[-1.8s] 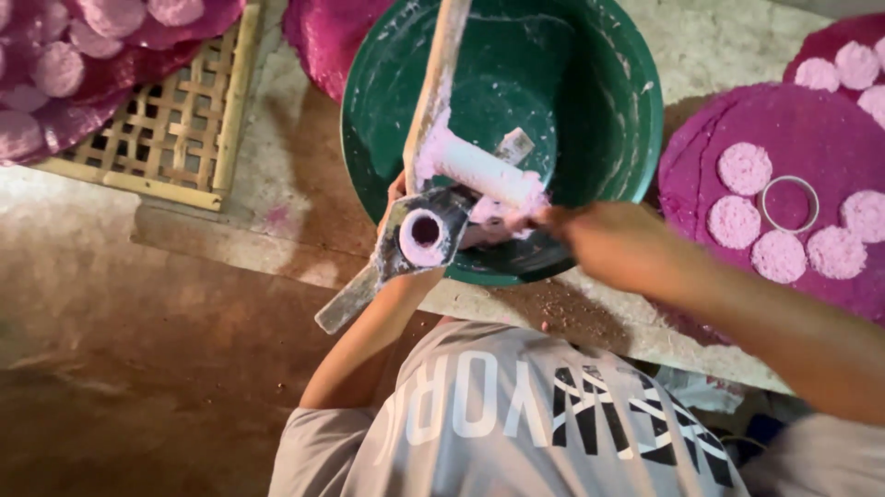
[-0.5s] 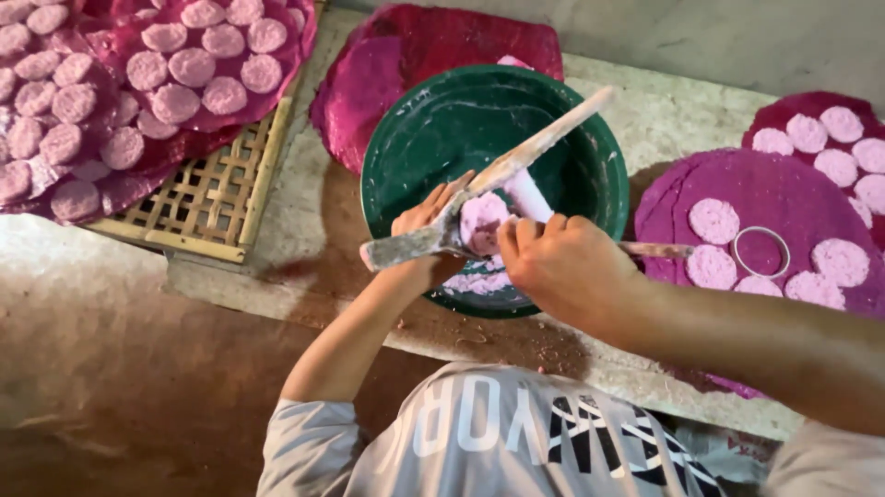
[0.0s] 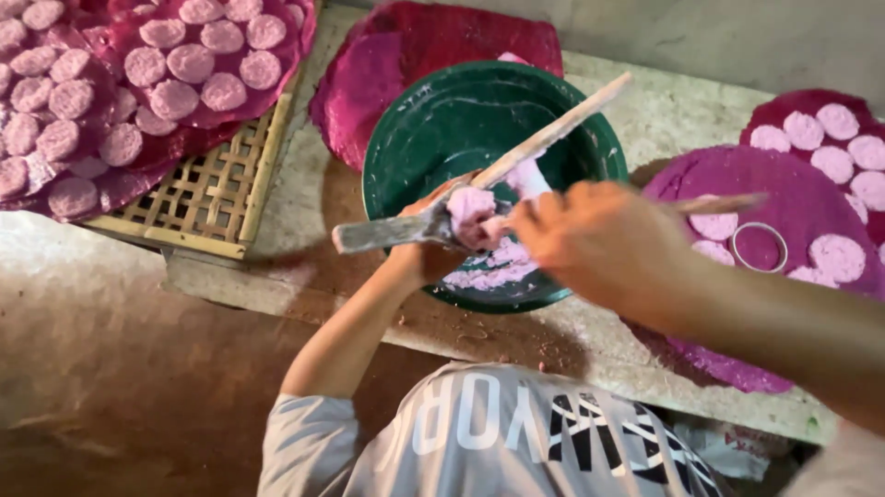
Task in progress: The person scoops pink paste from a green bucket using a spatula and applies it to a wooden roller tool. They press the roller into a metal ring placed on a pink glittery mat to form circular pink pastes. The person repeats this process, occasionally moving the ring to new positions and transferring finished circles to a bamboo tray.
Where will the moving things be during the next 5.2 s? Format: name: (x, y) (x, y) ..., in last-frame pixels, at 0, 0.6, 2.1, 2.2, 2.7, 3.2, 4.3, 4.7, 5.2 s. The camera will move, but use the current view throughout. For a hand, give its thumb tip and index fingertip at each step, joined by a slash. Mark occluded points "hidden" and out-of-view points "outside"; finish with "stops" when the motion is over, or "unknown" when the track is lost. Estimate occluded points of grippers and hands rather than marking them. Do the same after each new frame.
wooden dough press with brass barrel: (467, 206) (471, 213) (432, 151) (420, 144) (573, 215) (691, 384) (834, 255) (797, 234) (810, 232)
wooden-handled spatula: (622, 215) (609, 249) (513, 214) (504, 226) (517, 208) (529, 190) stops
left hand: (496, 243)/(483, 177) (498, 238)/(480, 170) (440, 185)/(426, 135) (432, 171)/(405, 113) (518, 285)/(534, 273) (668, 430)/(699, 397) (762, 153)/(788, 142) (717, 133)/(739, 135) (724, 136)/(750, 143)
right hand: (568, 233)/(553, 208) (542, 248)/(528, 222) (528, 232)/(522, 201) (524, 250)/(514, 221) (685, 243)/(672, 160) (762, 425)/(761, 411) outside/(844, 314) (862, 260)/(810, 275) (859, 257)/(841, 307)

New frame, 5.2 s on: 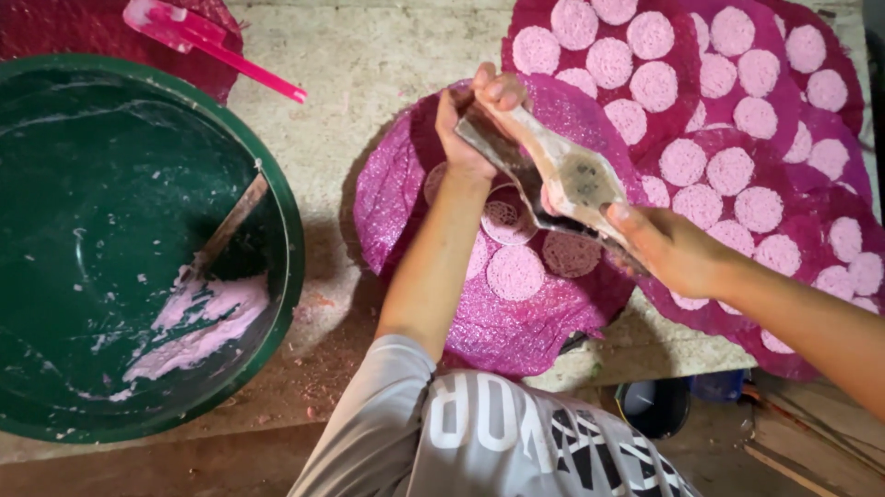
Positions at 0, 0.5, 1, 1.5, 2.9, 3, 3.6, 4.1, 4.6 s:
wooden dough press with brass barrel: (564, 191) (555, 190) (567, 178) (666, 184) (570, 138) (567, 138) (573, 126) (585, 113) (586, 113)
metal ring mold: (510, 215) (510, 215) (510, 215) (522, 204) (572, 163) stops
left hand: (448, 88)/(477, 93) (461, 78)/(480, 77) (459, 70)/(483, 65) (503, 222)/(530, 148) (452, 25)/(486, 52) (450, 31)/(482, 59) (473, 14)/(497, 43) (484, 14)/(509, 38) (482, 38)/(543, 49)
right hand: (615, 209)/(615, 259) (612, 204)/(597, 258) (608, 191)/(604, 240) (733, 264)/(655, 233) (624, 148)/(624, 207) (619, 153)/(621, 212) (622, 141)/(621, 186) (642, 125)/(638, 166) (641, 128)/(631, 164)

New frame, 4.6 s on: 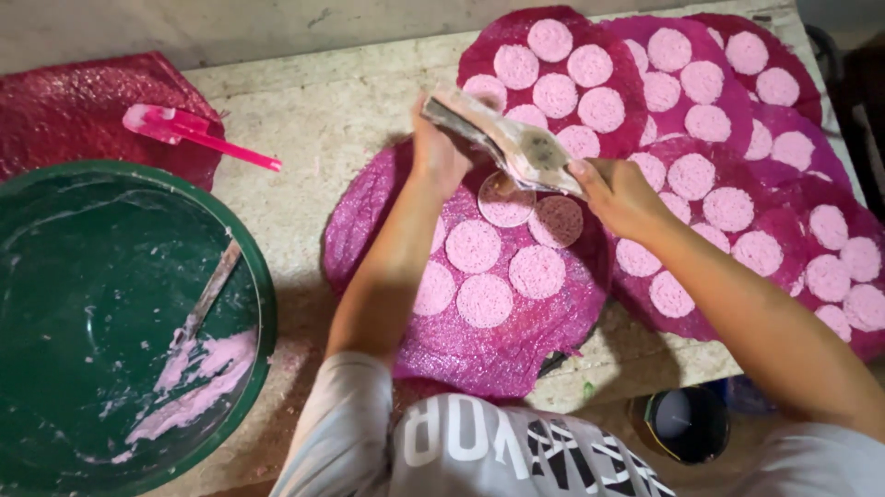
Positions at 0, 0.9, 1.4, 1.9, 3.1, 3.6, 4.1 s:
wooden dough press with brass barrel: (526, 155) (698, 227) (616, 271) outside (164, 484) (114, 465) outside
metal ring mold: (506, 199) (519, 189) (468, 171) stops
left hand: (422, 107)/(477, 107) (520, 225)/(508, 137) (543, 475)/(542, 308) outside outside outside/(117, 496) outside
right hand: (574, 161)/(579, 193) (720, 283)/(659, 276) (652, 322)/(586, 360) outside outside (232, 488)/(206, 486) (298, 474)/(281, 425)

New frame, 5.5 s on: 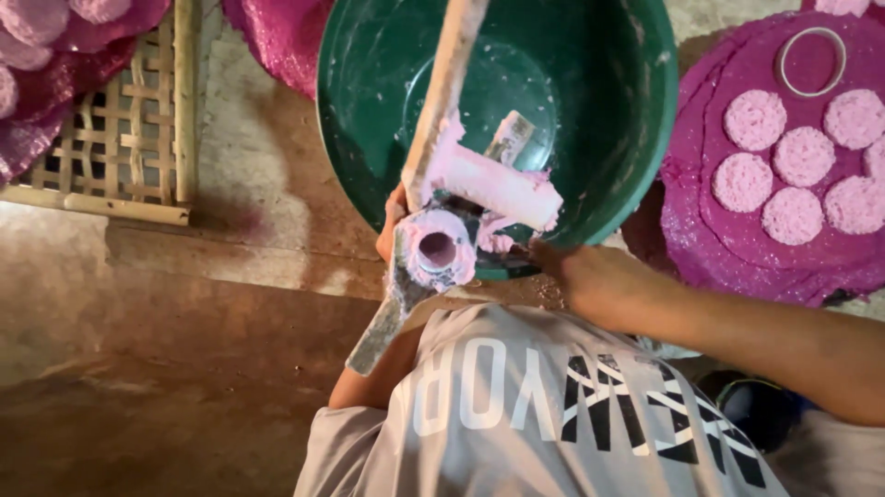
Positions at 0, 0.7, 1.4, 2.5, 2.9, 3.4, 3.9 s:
wooden dough press with brass barrel: (440, 210) (436, 199) (465, 188) (413, 114) (422, 72) (465, 80) (493, 183)
wooden-handled spatula: (532, 248) (550, 241) (605, 217) (654, 170) (529, 210) (574, 188) (662, 223)
left hand: (404, 199)/(415, 178) (428, 196)/(415, 162) (488, 192)/(470, 149) (457, 148)/(439, 99) (460, 110)/(416, 42) (476, 121)/(444, 35) (498, 213)/(503, 166)
right hand: (555, 270)/(528, 243) (590, 265)/(568, 240) (630, 236)/(594, 199) (706, 224)/(661, 182) (551, 237)/(540, 202) (594, 217)/(582, 179) (582, 243)/(567, 204)

